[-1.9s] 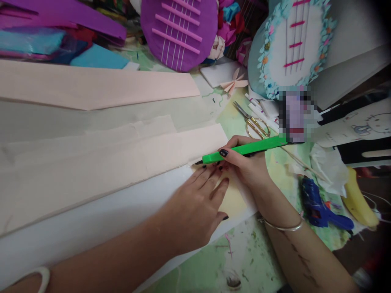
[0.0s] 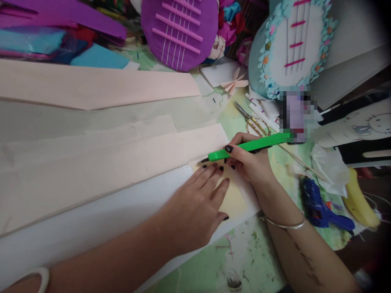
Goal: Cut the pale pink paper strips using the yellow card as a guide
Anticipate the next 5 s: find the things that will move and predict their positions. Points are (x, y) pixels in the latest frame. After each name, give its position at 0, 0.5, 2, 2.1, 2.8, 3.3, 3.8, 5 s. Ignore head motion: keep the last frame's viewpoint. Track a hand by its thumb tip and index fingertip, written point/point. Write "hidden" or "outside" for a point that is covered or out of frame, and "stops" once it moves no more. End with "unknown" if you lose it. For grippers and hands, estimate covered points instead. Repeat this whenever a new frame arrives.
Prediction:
green utility knife: (249, 146) (251, 146) (254, 144) (253, 144) (254, 145) (254, 145) (256, 143) (257, 145)
right hand: (224, 147)/(231, 154) (225, 147)/(232, 153) (230, 144)/(237, 152) (229, 144)/(236, 152) (229, 146)/(235, 152) (229, 146)/(235, 151) (232, 145)/(238, 151) (233, 145)/(238, 151)

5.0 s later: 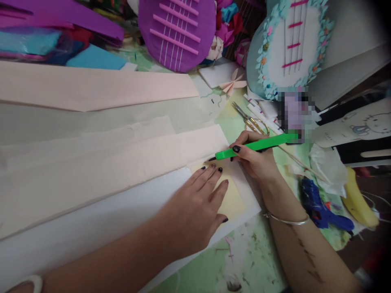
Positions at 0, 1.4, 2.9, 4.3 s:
green utility knife: (256, 146) (260, 143) (266, 140) (260, 142)
right hand: (232, 146)/(237, 152) (236, 145)/(241, 151) (242, 140)/(251, 147) (237, 144)/(241, 149)

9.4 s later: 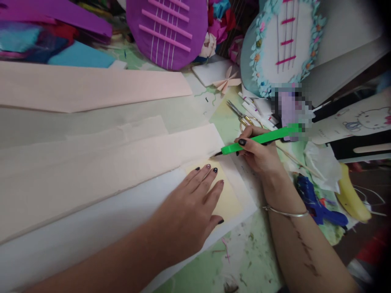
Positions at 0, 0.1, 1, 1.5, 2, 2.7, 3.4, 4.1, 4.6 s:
yellow card: (225, 196) (225, 196) (225, 196) (225, 196) (225, 196) (225, 196) (225, 196) (225, 196) (209, 206)
right hand: (238, 141)/(243, 145) (239, 140)/(245, 145) (237, 141)/(243, 147) (237, 140)/(245, 146) (240, 139)/(246, 146) (242, 139)/(248, 144) (242, 138)/(250, 144) (246, 135)/(254, 142) unknown

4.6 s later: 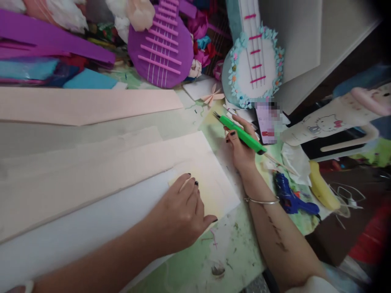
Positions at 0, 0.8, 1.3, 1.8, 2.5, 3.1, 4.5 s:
green utility knife: (234, 150) (255, 169) hidden hidden hidden hidden hidden
yellow card: (197, 198) (110, 220) (103, 225) stops
left hand: (218, 216)/(202, 196) (161, 239)/(136, 236) (214, 221)/(222, 209) unknown

